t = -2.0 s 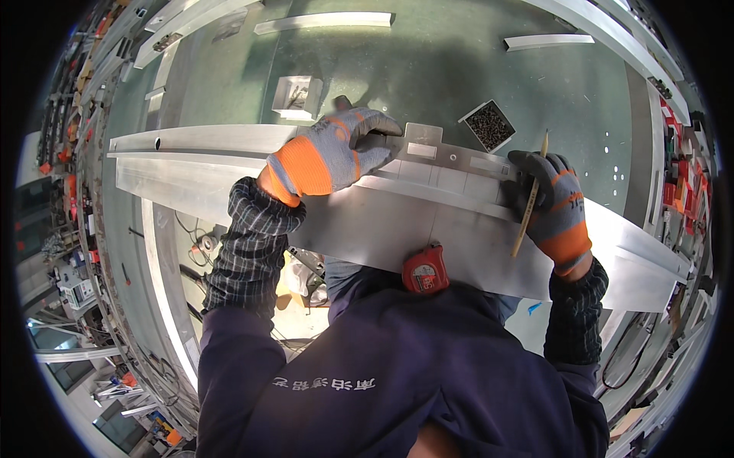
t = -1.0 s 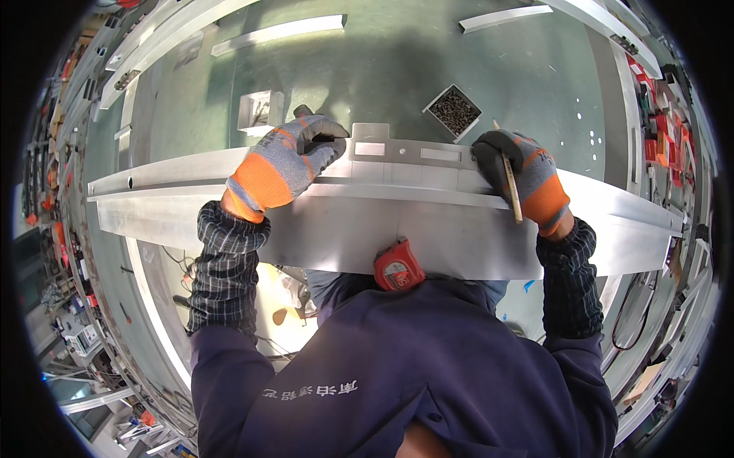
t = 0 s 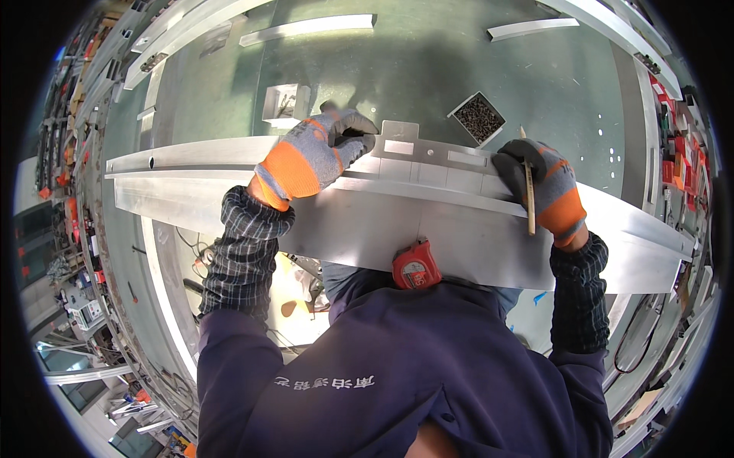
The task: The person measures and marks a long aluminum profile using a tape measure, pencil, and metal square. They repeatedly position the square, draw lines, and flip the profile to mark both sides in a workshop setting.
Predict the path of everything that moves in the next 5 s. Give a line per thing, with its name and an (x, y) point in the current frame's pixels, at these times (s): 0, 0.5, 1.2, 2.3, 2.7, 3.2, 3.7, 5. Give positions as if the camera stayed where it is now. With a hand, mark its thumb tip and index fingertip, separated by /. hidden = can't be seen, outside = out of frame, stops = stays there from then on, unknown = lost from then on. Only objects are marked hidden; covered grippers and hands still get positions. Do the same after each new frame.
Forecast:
slotted metal strike plate: (430, 152) (428, 166) (441, 119) (422, 136) (426, 132) (441, 91) (447, 133) (427, 146)
wooden pencil: (530, 183) (530, 199) (563, 161) (522, 169) (531, 172) (501, 173) (543, 156) (509, 190)
left hand: (359, 147)/(371, 135) (354, 176)/(363, 161) (383, 179)/(386, 163) (356, 153)/(368, 127) (353, 138)/(368, 105) (425, 166)/(429, 136) (377, 160)/(391, 133) (370, 146)/(384, 113)
right hand: (506, 165)/(507, 157) (503, 189)/(507, 174) (538, 128)/(547, 114) (501, 157)/(503, 123) (500, 144)/(503, 121) (466, 138)/(477, 101) (498, 129)/(527, 100) (480, 176)/(483, 151)

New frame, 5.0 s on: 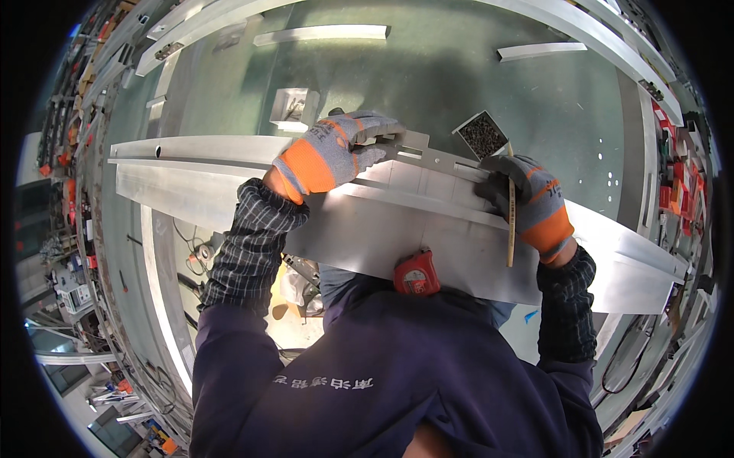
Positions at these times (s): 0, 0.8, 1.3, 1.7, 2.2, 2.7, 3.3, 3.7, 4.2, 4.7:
wooden pencil: (512, 206) (533, 205) stops
left hand: (381, 155)/(398, 124) (429, 136)/(439, 129) (436, 159)/(452, 153) (440, 161)/(453, 155) (439, 164)/(455, 156) (446, 148)/(449, 147) (445, 150)/(452, 149) (444, 152)/(447, 149) (437, 161)/(448, 157) (437, 159)/(449, 158)
right hand: (484, 192)/(489, 168) (502, 179)/(508, 167) (501, 179)/(506, 167) (502, 181)/(507, 171) stops

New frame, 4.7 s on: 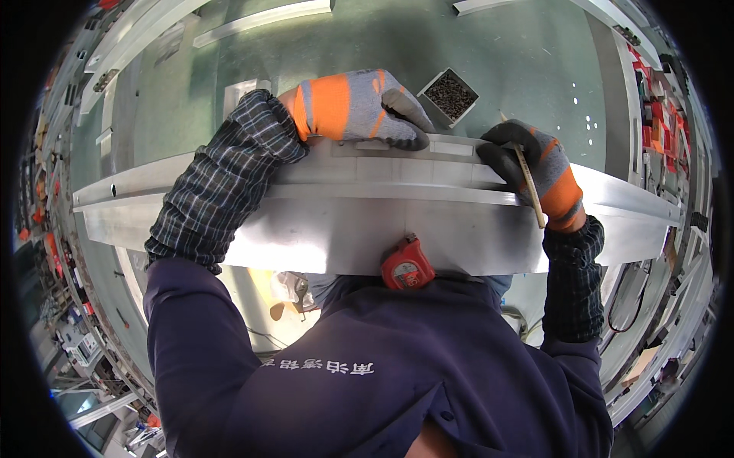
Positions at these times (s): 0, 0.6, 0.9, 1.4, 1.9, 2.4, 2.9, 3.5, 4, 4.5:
wooden pencil: (526, 172) (526, 172) (528, 170) (529, 171) (527, 172) (580, 176) (528, 236) (423, 211) (407, 195) (431, 185)
right hand: (485, 153)/(490, 142) (485, 154)/(490, 143) (486, 153)/(492, 144) (486, 154)/(492, 143) (488, 155)/(490, 140) (557, 147)/(548, 109) (503, 207)/(490, 176) (401, 215)/(378, 176) (388, 189)/(359, 170) (400, 182)/(383, 167)

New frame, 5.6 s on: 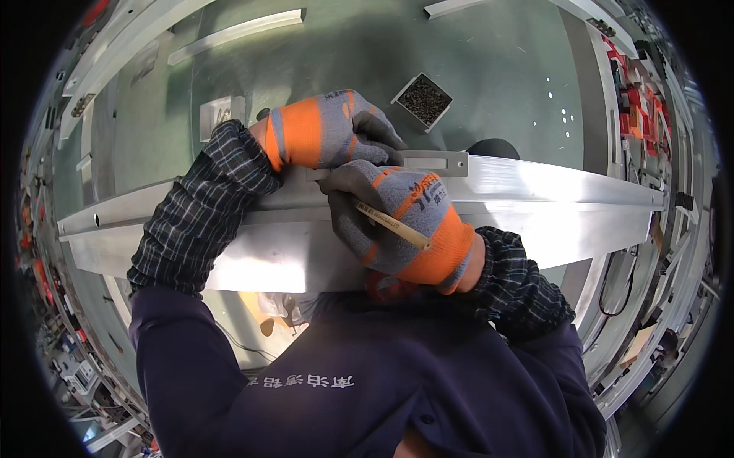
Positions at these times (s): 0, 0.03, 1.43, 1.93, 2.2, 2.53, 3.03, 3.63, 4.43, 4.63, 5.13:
slotted metal strike plate: (390, 163) (392, 162) (386, 168) (386, 167) (386, 167) (387, 167) (385, 165) (381, 174) stops
wooden pencil: (372, 213) (372, 211) (497, 203) (519, 203) (526, 204) (530, 204) (532, 188) (488, 187) (498, 184) stops
left hand: (384, 162)/(399, 148) (385, 162)/(399, 148) (388, 159)/(397, 148) (385, 158)/(398, 149) (384, 158)/(397, 148) (386, 160)/(396, 149) (385, 159)/(394, 145) (304, 194)/(305, 155) (301, 198)/(302, 168) (308, 197)/(305, 165) (298, 194)/(306, 166)
right hand: (348, 205)/(323, 181) (351, 206)/(326, 181) (459, 200)/(452, 180) (487, 189)/(479, 180) (495, 189)/(486, 180) (499, 189)/(492, 181) (509, 178)/(503, 152) (467, 184)/(460, 157) (468, 188)/(468, 160) stops

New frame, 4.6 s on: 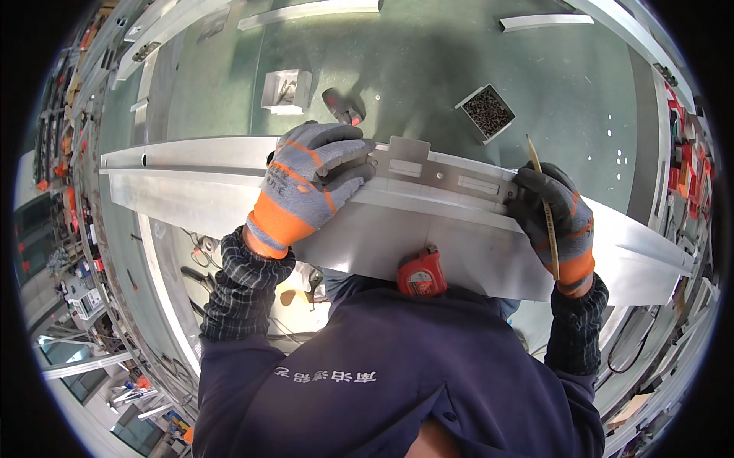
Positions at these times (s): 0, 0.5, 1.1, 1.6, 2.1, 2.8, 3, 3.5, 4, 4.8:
left hand: (364, 179)/(367, 148) (355, 175)/(368, 149) (379, 221)/(383, 173) (399, 252)/(388, 194) (409, 249)/(398, 188) (420, 250)/(409, 194) (424, 248)/(407, 193) (427, 245)/(406, 193) (428, 242)/(406, 191) (425, 241)/(395, 186)

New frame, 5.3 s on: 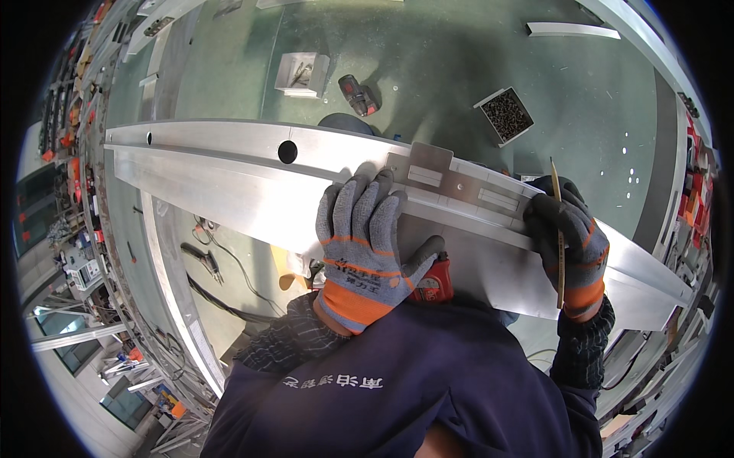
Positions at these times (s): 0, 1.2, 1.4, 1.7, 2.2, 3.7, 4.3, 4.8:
slotted metal strike plate: (461, 188) (460, 187) (459, 186) (458, 187) (458, 188) (465, 174) (455, 168) (453, 168)
wooden pencil: (561, 231) (558, 234) (558, 233) (558, 233) (558, 233) (496, 187) (476, 186) (459, 152)
left hand: (433, 246)/(398, 196) (417, 245)/(411, 196) (415, 247)/(420, 193) (410, 251)/(423, 194) (423, 256)/(439, 202) (420, 243)/(438, 203) (424, 246)/(427, 212) (420, 239)/(427, 208)
right hand: (535, 222)/(540, 202) (531, 223)/(537, 202) (531, 222)/(537, 201) (531, 223)/(537, 202) (531, 223)/(537, 202) (457, 197)/(446, 171) (446, 202)/(429, 170) (453, 180)/(442, 161)

